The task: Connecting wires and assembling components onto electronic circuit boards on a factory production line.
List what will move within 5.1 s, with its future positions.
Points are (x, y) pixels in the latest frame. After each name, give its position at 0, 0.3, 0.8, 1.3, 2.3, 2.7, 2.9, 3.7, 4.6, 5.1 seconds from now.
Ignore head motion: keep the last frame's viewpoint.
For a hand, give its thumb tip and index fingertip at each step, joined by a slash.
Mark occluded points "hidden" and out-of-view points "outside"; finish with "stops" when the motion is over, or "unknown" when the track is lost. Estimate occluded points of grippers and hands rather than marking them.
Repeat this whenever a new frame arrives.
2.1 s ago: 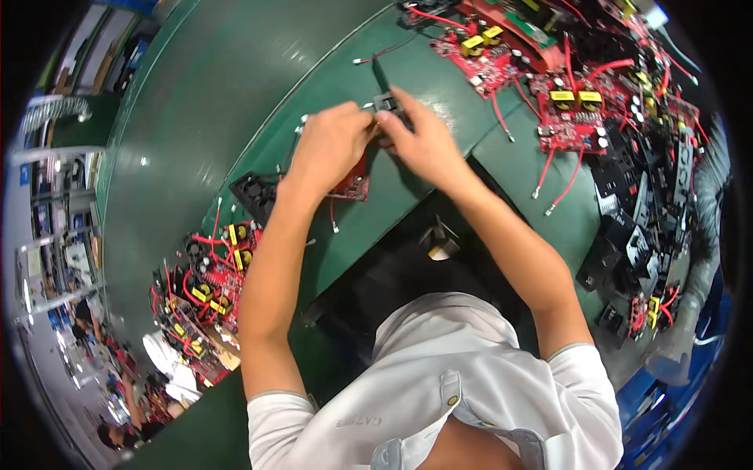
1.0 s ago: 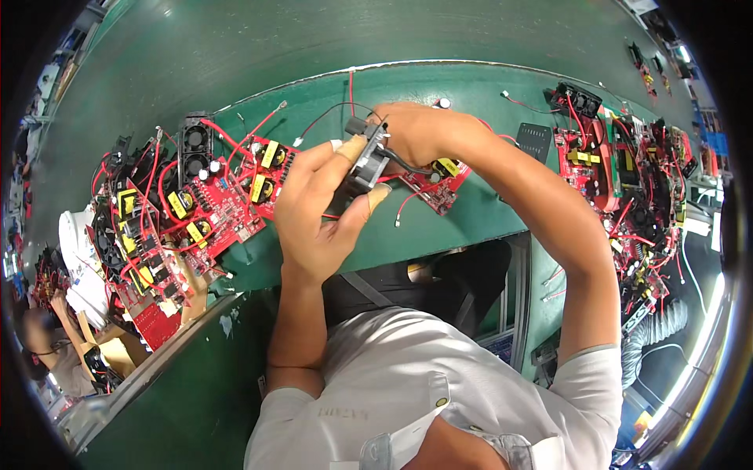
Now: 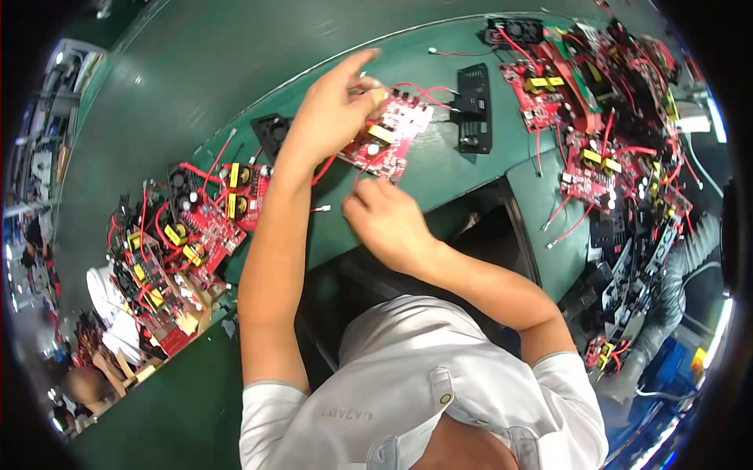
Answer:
red circuit board with wired fan unit: (386, 133) (401, 119) (405, 108) (408, 106) (396, 104) (402, 114) (402, 114) (403, 109) (406, 108) (399, 102)
black end panel with socket: (473, 108) (473, 108) (473, 108) (476, 107) (444, 101) (467, 87) (466, 90) (431, 96) (414, 96) (406, 109)
left hand: (380, 96)/(378, 61) (378, 122)/(390, 87) (415, 145)/(416, 129) (418, 138)/(427, 128) (419, 141)/(423, 125) (404, 147)/(422, 77) (407, 137)/(424, 96) (412, 140)/(417, 126) (407, 140)/(413, 128) (412, 143)/(416, 133)
right hand: (356, 215)/(354, 201) (384, 156)/(380, 137) (427, 130)/(421, 145) (462, 143)/(480, 126) (441, 144)/(447, 123) (416, 138)/(430, 123) (421, 131)/(430, 127) (435, 142)/(452, 115) (431, 144)/(448, 109) (427, 153)/(438, 114)

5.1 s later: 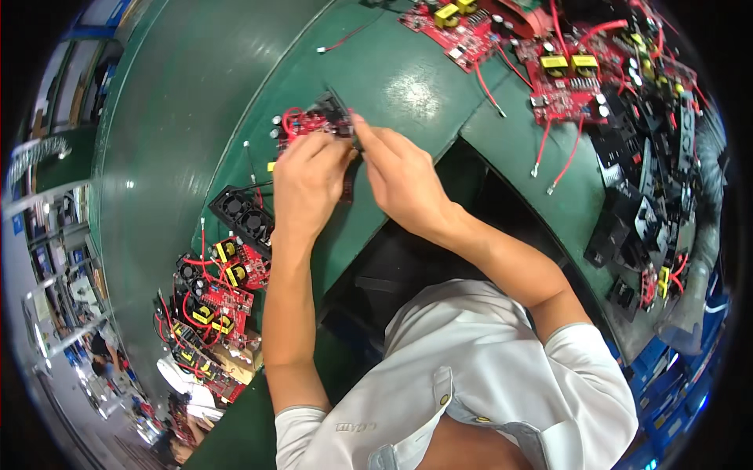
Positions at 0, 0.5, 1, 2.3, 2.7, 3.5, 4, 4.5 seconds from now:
red circuit board with wired fan unit: (306, 129) (317, 156) (160, 126) (146, 170) stops
black end panel with socket: (340, 115) (357, 101) (171, 134) stops
red circuit board with wired fan unit: hidden hidden hidden outside outside outside (305, 65) (336, 137)
black end panel with socket: hidden hidden (621, 224) outside (399, 35) (366, 57) (411, 4) (456, 34)
left hand: (349, 154)/(347, 143) (244, 173)/(227, 149) (160, 152)/(139, 147) (526, 213)/(580, 231) (443, 188)/(458, 176) outside (247, 73)/(242, 77) (348, 182)/(351, 138)
right hand: (371, 155)/(355, 114) (374, 159)/(376, 116) (621, 226)/(651, 184) outside (369, 43)/outside (387, 85)/(386, 42) (416, 28)/outside outside

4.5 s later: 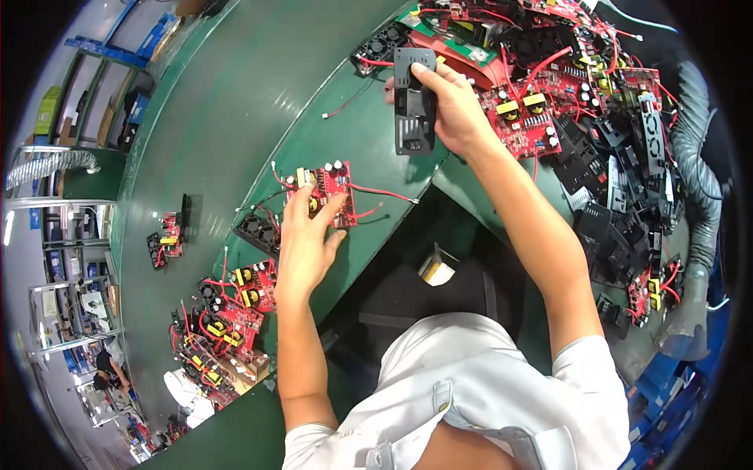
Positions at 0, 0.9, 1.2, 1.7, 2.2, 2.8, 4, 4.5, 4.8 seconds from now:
red circuit board with wired fan unit: (324, 195) (299, 184) (300, 185) (299, 187) (298, 181) (305, 179) (305, 194) (307, 197) (310, 200)
black end panel with socket: (414, 101) (404, 155) (396, 159) (391, 170) (393, 175) (377, 162) (356, 162) (333, 165) (333, 165)
left hand: (341, 232)/(340, 196) (367, 173)/(371, 159) (365, 176)/(369, 163) (369, 177)/(371, 169) (388, 148)/(390, 134) (349, 194)/(349, 182) (236, 224)/(220, 218) (304, 253)/(293, 238) (294, 243)/(288, 225)
right hand: (414, 67)/(402, 66) (409, 155)/(398, 137) (394, 167)/(388, 147) (384, 189)/(393, 150) (387, 198)/(400, 160) (373, 168)/(368, 159) (368, 131)/(376, 90) (261, 194)/(268, 190) (270, 173)/(280, 172)

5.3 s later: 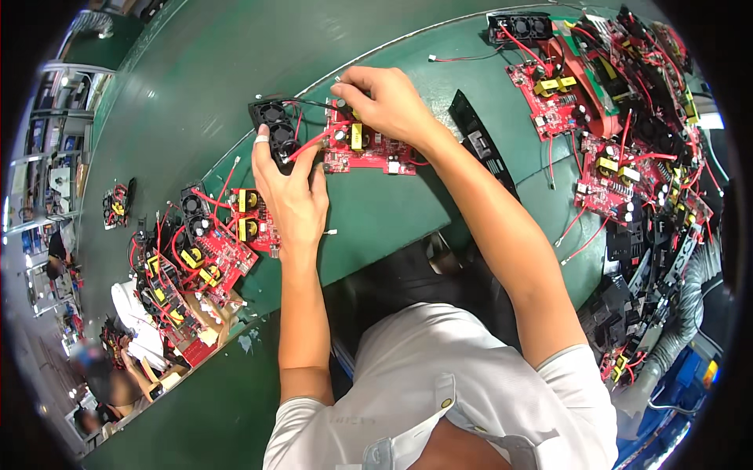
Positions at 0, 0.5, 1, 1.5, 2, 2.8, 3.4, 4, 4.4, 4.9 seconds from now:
red circuit board with wired fan unit: (367, 139) (368, 140) (374, 134) (370, 123) (374, 126) (390, 108) (393, 107) stops
black end panel with socket: (480, 141) (480, 141) (480, 141) (480, 141) (480, 141) (473, 114) (480, 115) (480, 114) (493, 114) (484, 114)
left hand: (317, 168)/(317, 144) (308, 155)/(307, 140) (362, 156)/(363, 144) (397, 144)/(397, 118) (400, 143)/(404, 129) (434, 151)/(442, 139) (434, 151)/(440, 139) (440, 157)/(451, 122) (432, 152)/(450, 115) (436, 149)/(446, 135)
right hand: (336, 87)/(344, 88) (333, 88)/(342, 88) (361, 82)/(368, 78) (414, 130)/(404, 128) (430, 142)/(439, 129) (457, 149)/(453, 136) (459, 151)/(463, 131) (460, 153)/(472, 125) (448, 155)/(457, 144) (452, 156)/(465, 140)

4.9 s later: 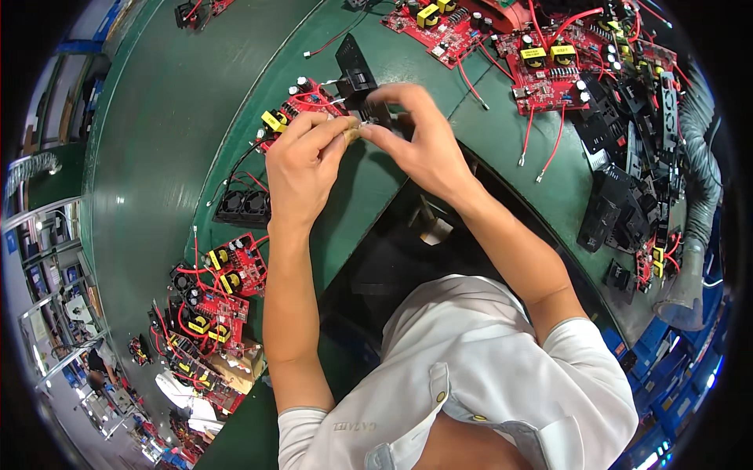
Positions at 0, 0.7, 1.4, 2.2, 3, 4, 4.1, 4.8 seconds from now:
red circuit board with wired fan unit: (294, 117) (299, 113) (302, 114) hidden (288, 129) hidden hidden (126, 276)
black end panel with socket: (358, 79) (364, 86) (370, 84) (358, 84) (346, 87) hidden hidden (147, 257)
red circuit board with wired fan unit: (214, 7) (214, 7) (214, 7) (214, 7) (214, 7) (152, 118) (164, 103) (289, 149)
right hand: (366, 132)/(374, 110) (372, 125)/(376, 99) (376, 123)/(390, 88) (375, 128)/(366, 99) (381, 131)/(381, 99) (534, 155)/(529, 120) (650, 138)/(659, 119) (644, 99)/(662, 86)

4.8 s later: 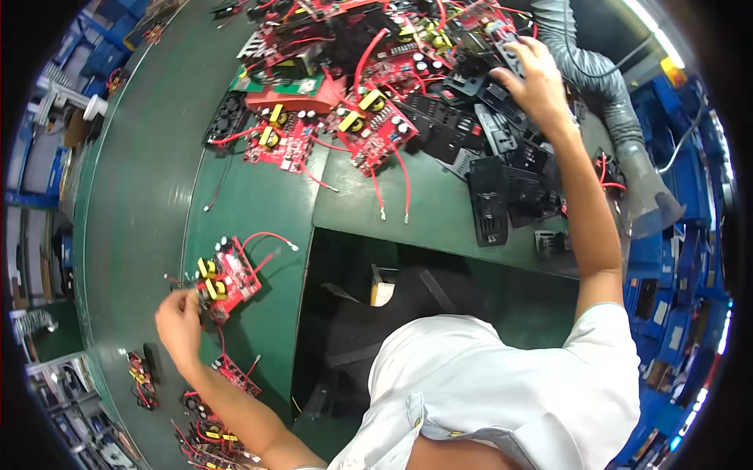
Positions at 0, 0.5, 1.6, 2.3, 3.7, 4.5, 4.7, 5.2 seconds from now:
red circuit board with wired fan unit: (227, 278) (233, 286) (220, 278) (220, 278) (211, 268) (211, 261) (218, 269) (212, 263)
black end panel with socket: hidden (487, 72) (325, 164) (288, 221) (292, 211) (287, 228) (289, 223) (270, 215)
left hand: (189, 290)/(188, 295) (197, 295)/(194, 286) (290, 293)/(275, 259) (288, 255)/(265, 229) (259, 231)/(260, 218) (266, 238)/(266, 229) (254, 220)/(257, 205) (249, 249)/(247, 238)
right hand: (498, 72)/(508, 44) (499, 68)/(496, 55) (309, 94)/(266, 137) (291, 162)/(263, 180) (290, 213)/(280, 210) (285, 242)/(279, 208) (288, 244)/(286, 212) (265, 223)/(264, 217)

